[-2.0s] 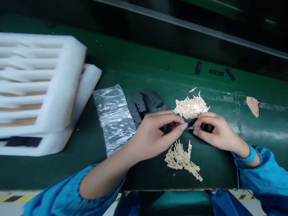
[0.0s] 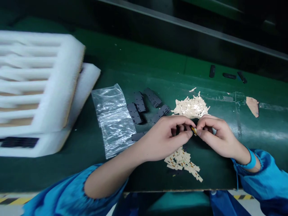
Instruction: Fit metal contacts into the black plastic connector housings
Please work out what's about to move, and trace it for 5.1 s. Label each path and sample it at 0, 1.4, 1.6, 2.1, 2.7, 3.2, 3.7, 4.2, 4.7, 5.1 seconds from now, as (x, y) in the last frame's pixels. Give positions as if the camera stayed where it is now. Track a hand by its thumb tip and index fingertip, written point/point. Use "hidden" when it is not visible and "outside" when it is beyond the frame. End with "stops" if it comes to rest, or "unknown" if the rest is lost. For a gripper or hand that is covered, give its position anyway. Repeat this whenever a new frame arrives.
black plastic connector housing: (139, 136) (139, 136) (139, 136) (139, 136) (139, 136) (146, 131) (151, 128) (188, 120) (189, 124) (190, 124)
left hand: (190, 130)/(196, 131) (192, 128)/(191, 130) (195, 132)/(193, 135) (193, 132)/(194, 137) (195, 131)/(192, 135) (183, 121)/(181, 128) (151, 133)/(144, 134) (187, 126)/(190, 112) (189, 133)/(190, 113) (189, 134)/(192, 114)
right hand: (199, 131)/(199, 137) (197, 130)/(195, 125) (199, 133)/(200, 135) (196, 127)/(200, 128) (193, 137)/(199, 136) (193, 132)/(196, 133) (193, 130)/(195, 132) (195, 123)/(196, 126) stops

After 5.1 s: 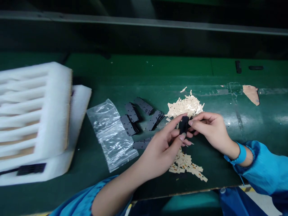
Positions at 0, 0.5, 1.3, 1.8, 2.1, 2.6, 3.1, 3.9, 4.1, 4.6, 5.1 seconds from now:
black plastic connector housing: (183, 126) (183, 126) (184, 127) (184, 126) (184, 126) (184, 127) (185, 127) (185, 131) (185, 131) (187, 149) (184, 145)
left hand: (185, 136)/(186, 114) (184, 137)/(186, 115) (184, 138)/(186, 116) (185, 137)/(187, 116) (185, 137)/(187, 116) (185, 137)/(187, 116) (184, 128)/(190, 129) (184, 130)/(185, 127) (184, 130)/(186, 127) (187, 139)/(189, 135) (182, 131)/(185, 124)
right hand: (188, 123)/(191, 126) (187, 125)/(190, 126) (187, 125)/(192, 127) (185, 129)/(192, 125) (186, 128)/(192, 125) (186, 127)/(191, 127) (184, 132)/(197, 131) (193, 126)/(198, 126) (192, 125)/(198, 125) (192, 134)/(197, 128) (192, 142)/(193, 135)

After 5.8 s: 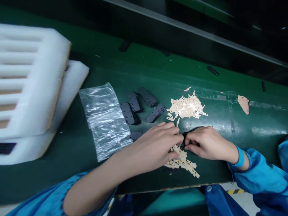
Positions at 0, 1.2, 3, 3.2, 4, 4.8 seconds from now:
small flat contact strip with beige backing: hidden (187, 145) (186, 132) (187, 132) (185, 127) (188, 131)
left hand: (177, 155)/(174, 152) (184, 148)/(172, 158) (184, 136)/(188, 133) (184, 134)/(186, 136) (180, 128)/(183, 132) (182, 133)/(186, 136)
right hand: (187, 147)/(187, 148) (193, 146)/(194, 149) (193, 132)/(197, 140) (192, 134)/(195, 140) (190, 127)/(188, 129) (195, 126)/(191, 131)

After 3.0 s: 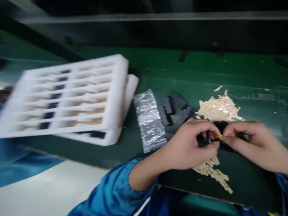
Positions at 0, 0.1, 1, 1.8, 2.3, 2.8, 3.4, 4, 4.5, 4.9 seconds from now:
small flat contact strip with beige backing: (219, 137) (221, 138) (218, 132) (221, 137) (222, 140) (218, 129) (219, 135) (223, 140) stops
left hand: (217, 142)/(222, 139) (218, 140)/(220, 143) (212, 132)/(216, 137) (215, 139)/(220, 143) (210, 135)/(223, 139) (214, 128)/(222, 132) (217, 136)/(221, 141) (225, 137)/(218, 141) (223, 132)/(213, 143) (231, 135)/(215, 141)
right hand: (228, 139)/(233, 149) (226, 140)/(230, 149) (224, 133)/(221, 134) (229, 131)/(225, 136) (221, 143)/(224, 148) (218, 132)/(216, 139) (222, 136)/(222, 137) (220, 150)/(225, 144) (218, 147)/(225, 143) (221, 148)/(225, 143)

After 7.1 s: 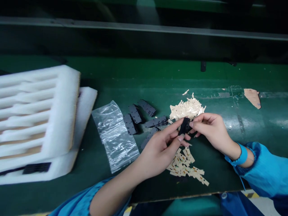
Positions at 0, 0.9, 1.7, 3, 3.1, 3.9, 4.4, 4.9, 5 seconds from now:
black plastic connector housing: (184, 127) (184, 128) (185, 128) (182, 127) (182, 127) (179, 131) (176, 126) (183, 125) (183, 125)
left hand: (183, 137)/(186, 117) (182, 138)/(186, 118) (184, 139)/(190, 119) (188, 131)/(181, 138) (188, 130)/(183, 138) (189, 140)/(184, 141) (187, 131)/(187, 125) (185, 134)/(187, 119) (185, 135)/(187, 119)
right hand: (187, 126)/(192, 127) (188, 126)/(192, 127) (188, 125)/(190, 129) (183, 140)/(188, 137) (183, 140)/(188, 137) (185, 133)/(189, 132) (190, 124)/(192, 126) stops

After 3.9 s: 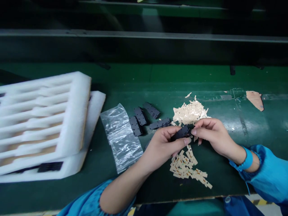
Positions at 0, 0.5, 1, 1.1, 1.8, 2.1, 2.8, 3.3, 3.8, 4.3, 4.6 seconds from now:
black plastic connector housing: (182, 133) (179, 128) (186, 127) (186, 127) (188, 128) stops
left hand: (192, 141)/(187, 143) (190, 133)/(190, 127) (188, 136)/(190, 121) (188, 137)/(190, 121) (188, 138)/(191, 122) (187, 139)/(191, 122) (188, 139)/(192, 122) (188, 140)/(191, 122) (188, 139)/(191, 122) (188, 138)/(194, 123) (187, 135)/(197, 122)
right hand: (188, 134)/(192, 133) (193, 126)/(195, 128) (193, 125)/(194, 127) (192, 125)/(194, 128) (192, 126)/(194, 128) (192, 127)/(194, 128) (190, 129)/(195, 129) (190, 132)/(195, 128) (189, 132)/(196, 129) (190, 128)/(195, 131) (188, 134)/(202, 134)

